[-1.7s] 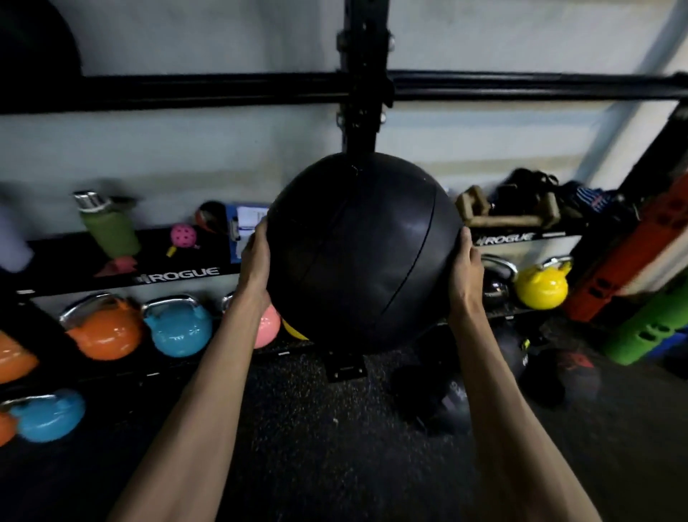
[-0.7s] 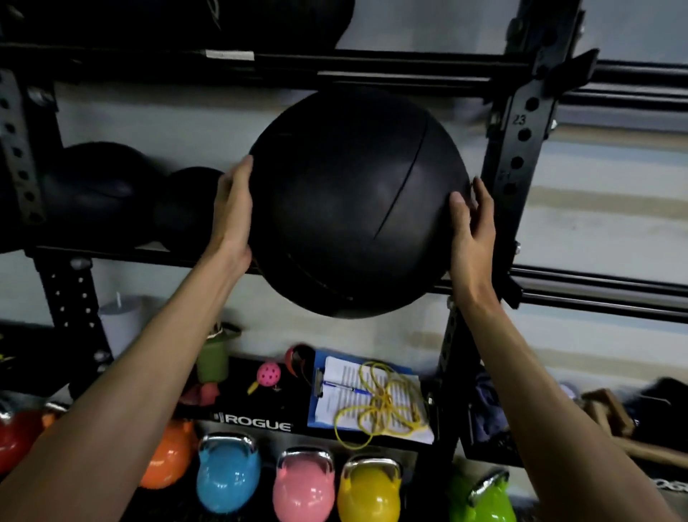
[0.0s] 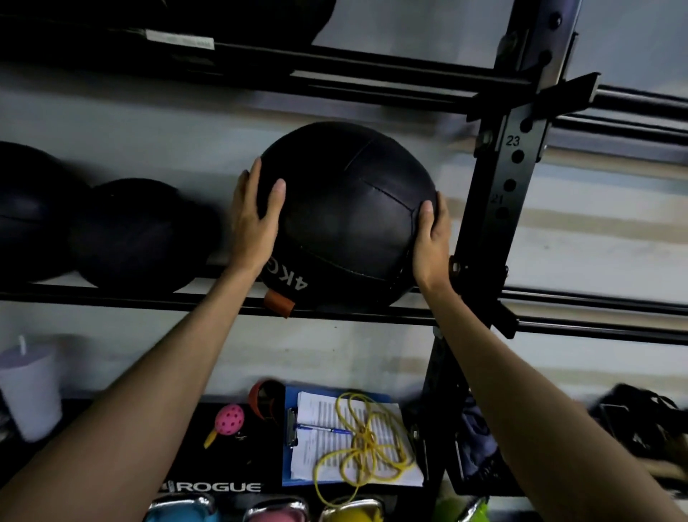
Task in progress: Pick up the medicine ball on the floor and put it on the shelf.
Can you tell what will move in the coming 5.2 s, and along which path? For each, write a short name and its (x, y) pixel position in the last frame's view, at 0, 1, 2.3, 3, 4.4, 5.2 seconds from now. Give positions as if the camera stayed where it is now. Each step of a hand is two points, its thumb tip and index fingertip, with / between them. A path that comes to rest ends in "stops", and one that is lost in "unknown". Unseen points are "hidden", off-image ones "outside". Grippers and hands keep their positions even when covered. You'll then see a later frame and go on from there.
left hand: (279, 185)/(260, 162) (548, 520)/(543, 504) outside outside outside outside/(637, 337)
right hand: (429, 204)/(439, 193) outside outside outside outside outside

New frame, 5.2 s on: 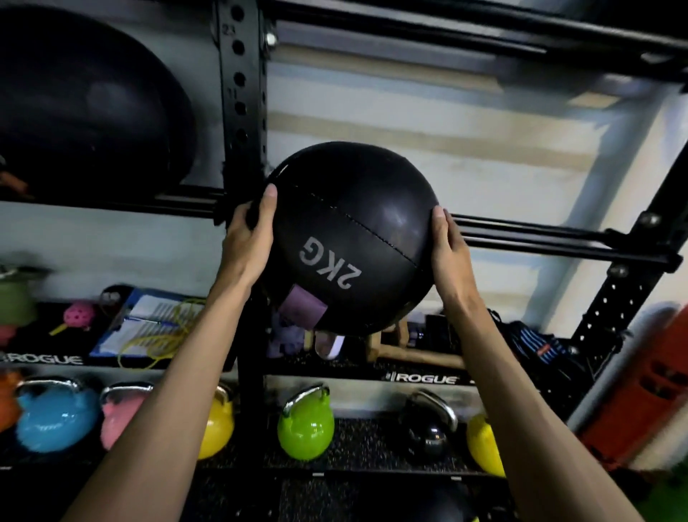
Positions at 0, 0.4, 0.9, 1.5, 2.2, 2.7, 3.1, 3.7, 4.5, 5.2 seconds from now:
black 2KG medicine ball with purple tab: (349, 237) (344, 158) (336, 146) (343, 151) (335, 163) hidden hidden hidden hidden hidden
left hand: (270, 187)/(266, 201) (260, 106)/(254, 128) (290, 108)/(269, 102) (301, 132)/(282, 124) (403, 384)/(402, 385) (464, 503)/(455, 501) outside (433, 497)/(404, 491) (440, 501)/(422, 491) (413, 495)/(406, 504)
right hand: (437, 207)/(440, 204) (421, 130)/(426, 130) (392, 119)/(406, 111) (390, 165)/(401, 155) (453, 401)/(453, 402) (523, 507)/(521, 517) outside (469, 513)/outside outside outside

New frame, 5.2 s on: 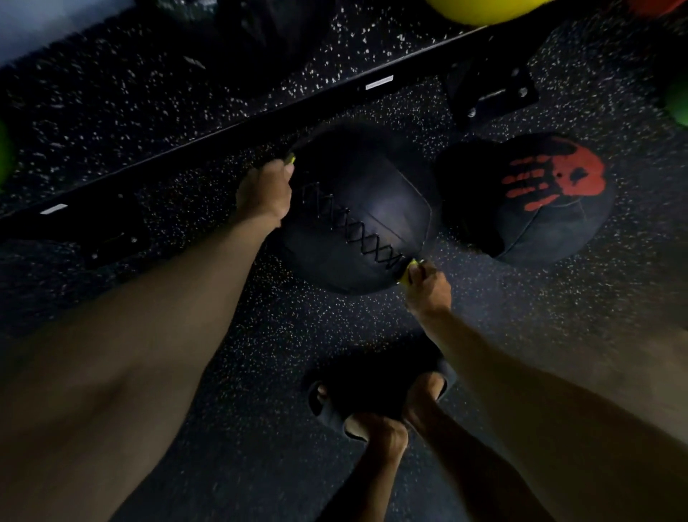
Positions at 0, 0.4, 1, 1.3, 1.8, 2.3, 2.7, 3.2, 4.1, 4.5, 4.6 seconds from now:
black 6KG medicine ball with yellow tabs: (357, 208) (367, 225) (415, 299) (414, 305) (370, 320) (361, 299) (359, 267) (358, 257) hidden hidden hidden
left hand: (287, 163)/(284, 181) (288, 188)/(264, 183) (372, 243)/(351, 238) (332, 279)/(332, 270) (277, 313)/(281, 327) (314, 313)/(287, 293) (325, 270)/(286, 244) (278, 252)/(298, 249) unknown
right hand: (415, 265)/(412, 275) (411, 293)/(415, 296) (483, 375)/(480, 378) (483, 378)/(479, 381) (453, 294)/(447, 309) (416, 271)/(434, 252) (432, 232)/(436, 228) (438, 225)/(428, 222) unknown

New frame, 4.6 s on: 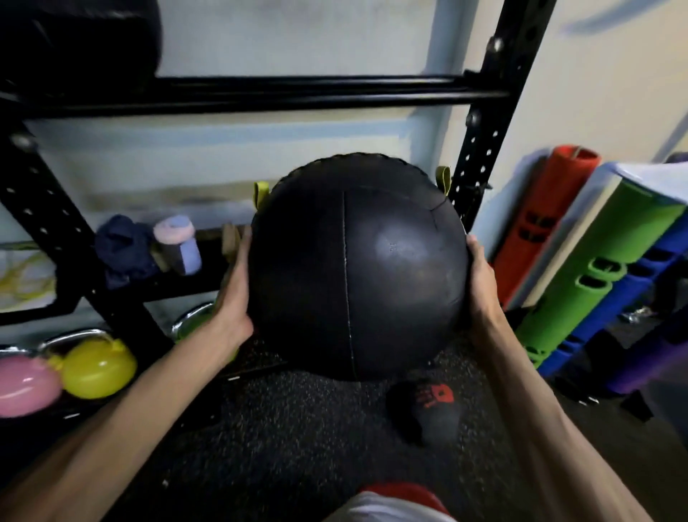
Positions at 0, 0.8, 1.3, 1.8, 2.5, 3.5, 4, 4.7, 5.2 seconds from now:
black 6KG medicine ball with yellow tabs: (358, 266) outside outside outside (264, 10) stops
handled medicine ball with red handprint: (432, 411) (432, 411) (432, 411) (432, 411) (432, 411) (432, 411) (433, 411) (441, 409) (469, 336)
left hand: (257, 228)/(284, 235) outside outside outside (382, 194)/(386, 188) (421, 399)/(415, 394) (406, 414)/(402, 406) (409, 405)/(415, 400) (430, 327)/(438, 326)
right hand: (464, 235)/(447, 238) outside outside outside (430, 205)/(429, 204) (479, 406)/(481, 404) (459, 417)/(458, 408) (466, 408)/(466, 406) (497, 334)/(503, 334)

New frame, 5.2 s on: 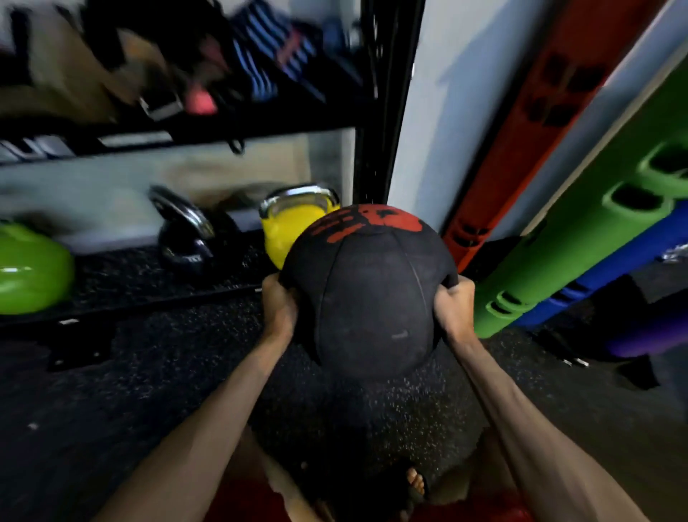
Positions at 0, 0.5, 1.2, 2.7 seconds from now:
handled medicine ball with red handprint: (368, 291) outside hidden hidden

